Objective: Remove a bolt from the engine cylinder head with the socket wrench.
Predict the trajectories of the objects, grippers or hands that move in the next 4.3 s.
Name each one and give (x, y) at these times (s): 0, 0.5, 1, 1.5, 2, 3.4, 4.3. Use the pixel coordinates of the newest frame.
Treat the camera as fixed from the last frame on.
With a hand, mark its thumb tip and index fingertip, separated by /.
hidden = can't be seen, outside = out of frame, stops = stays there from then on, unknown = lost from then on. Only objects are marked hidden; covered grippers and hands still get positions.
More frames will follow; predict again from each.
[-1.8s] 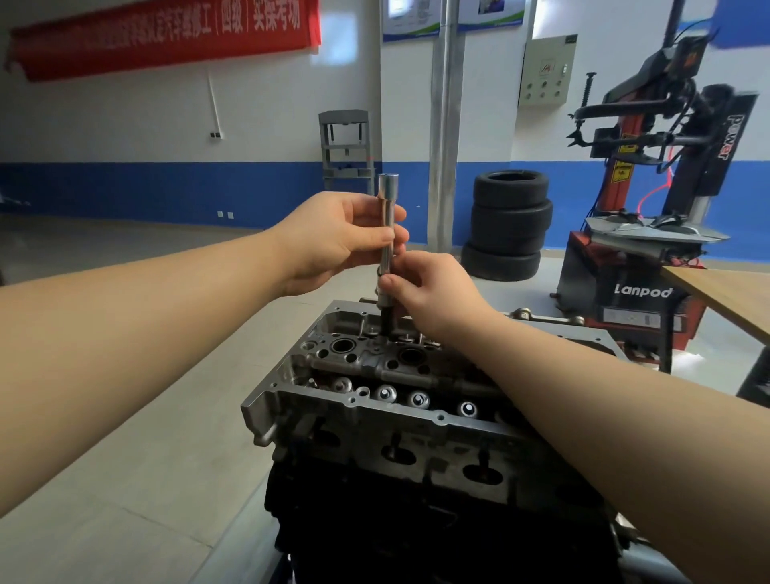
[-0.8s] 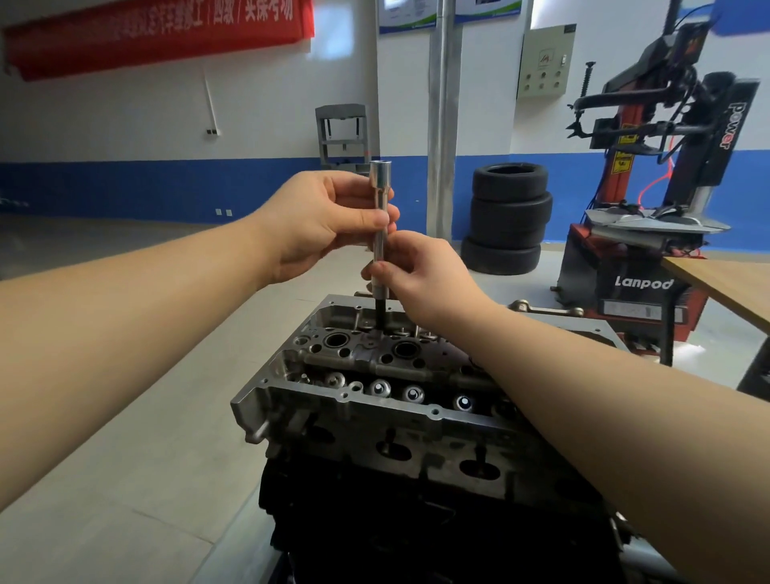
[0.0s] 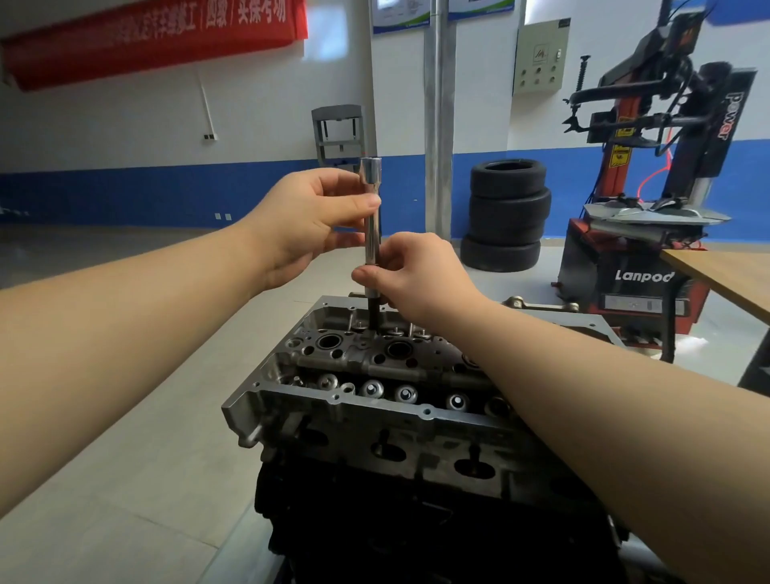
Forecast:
left hand: (374, 207)/(377, 195) (371, 214)/(383, 195) (369, 218)/(382, 206) (367, 217)/(379, 202) (362, 226)/(374, 210) (373, 214)/(380, 198) (377, 219)/(361, 202)
right hand: (354, 268)/(368, 270) (354, 270)/(375, 280) (358, 267)/(369, 279) (359, 273)/(368, 286) (361, 274)/(360, 279) (350, 277)/(358, 277) (347, 263)/(369, 268)

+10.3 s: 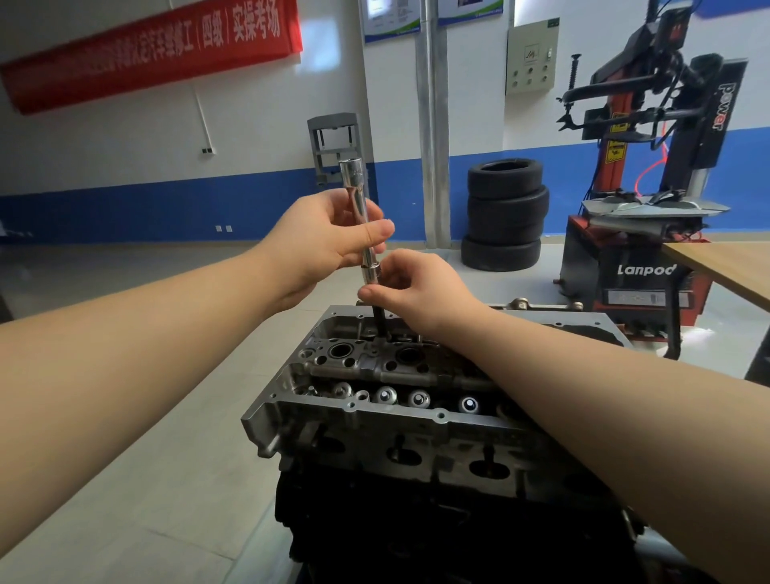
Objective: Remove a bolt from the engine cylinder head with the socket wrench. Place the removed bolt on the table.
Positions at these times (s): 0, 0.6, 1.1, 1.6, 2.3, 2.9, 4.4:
chrome socket extension with black bit: (367, 248) (368, 247) (372, 249) (370, 245) (304, 180) (326, 288) hidden
left hand: (384, 229)/(376, 218) (370, 222)/(370, 207) (376, 231)/(365, 214) (387, 245)/(371, 237) (312, 124)/(319, 150) (356, 279)/(340, 301) unknown
right hand: (359, 290)/(375, 286) (369, 276)/(366, 276) (362, 299)/(372, 300) (376, 312)/(364, 294) (380, 327)/(370, 327) (390, 256)/(382, 270) unknown

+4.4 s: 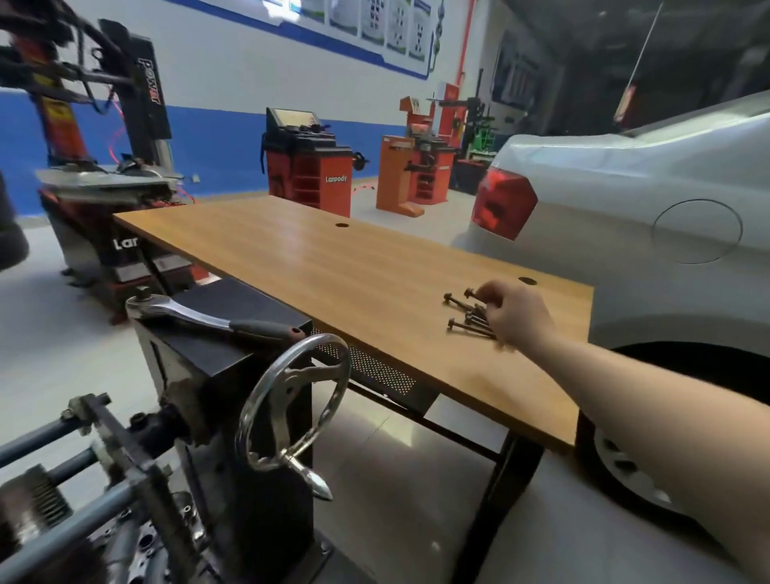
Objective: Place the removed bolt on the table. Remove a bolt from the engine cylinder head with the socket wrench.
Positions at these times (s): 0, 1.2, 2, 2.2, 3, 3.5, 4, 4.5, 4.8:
ratchet wrench with red and black handle: (217, 321) (217, 321) (217, 321) (185, 318) outside hidden hidden hidden hidden

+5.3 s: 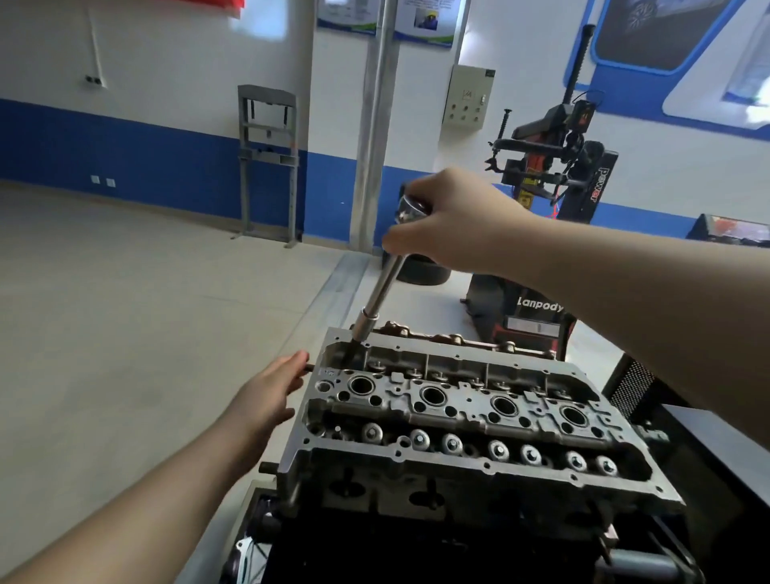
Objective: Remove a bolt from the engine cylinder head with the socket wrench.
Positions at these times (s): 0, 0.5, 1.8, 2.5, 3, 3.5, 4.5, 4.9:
chrome socket extension with black bit: (378, 295) (358, 299) (335, 296) (333, 272) (343, 287) (341, 299) stops
ratchet wrench with red and black handle: (413, 211) (360, 227) (319, 209) (470, 195) (497, 186) hidden hidden hidden
left hand: (306, 352)/(319, 354) (308, 363)/(323, 364) (313, 351)/(325, 356) (316, 227)/(339, 290) (340, 281)/(363, 287) (347, 287)/(357, 284) (342, 303)/(347, 294) (339, 303)/(348, 292)
right hand: (388, 239)/(421, 237) (362, 247)/(390, 243) (333, 217)/(359, 215) (288, 181)/(338, 208) (312, 173)/(350, 213) (313, 185)/(359, 215) (300, 187)/(351, 212) (301, 170)/(326, 201)

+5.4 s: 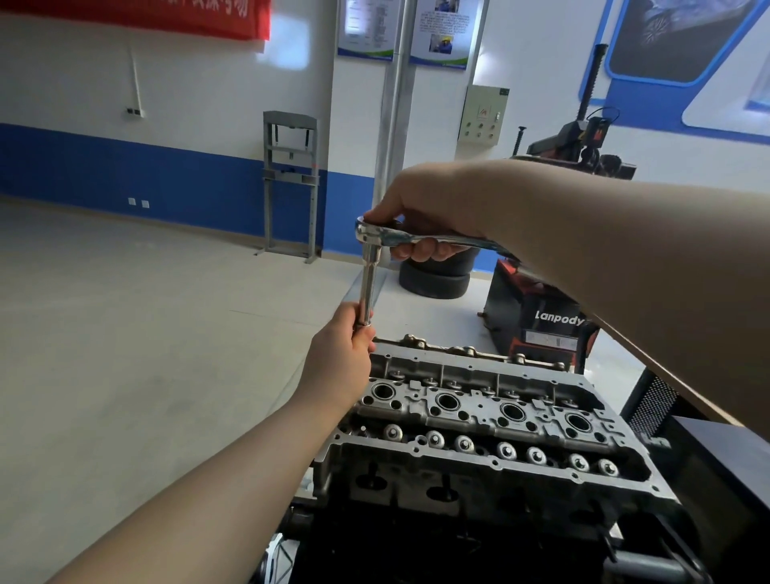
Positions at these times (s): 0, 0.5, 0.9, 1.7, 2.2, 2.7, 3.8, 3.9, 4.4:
ratchet wrench with red and black handle: (481, 243) (569, 261) (678, 373) (736, 442) (734, 438) outside hidden hidden hidden
left hand: (365, 322)/(370, 318) (364, 322)/(372, 317) (390, 353)/(354, 290) (489, 422)/(480, 394) (486, 421)/(478, 394) (345, 286)/(342, 271) (372, 338)/(373, 333) (373, 338)/(373, 334) (369, 336)/(368, 324)
right hand: (367, 226)/(385, 251) (466, 191)/(469, 217) (695, 375)/(628, 350) (752, 458)/(702, 408) (737, 451)/(725, 406) (411, 342)/(411, 313) (381, 228)/(365, 253) (371, 238)/(363, 254) (353, 264)/(374, 265)

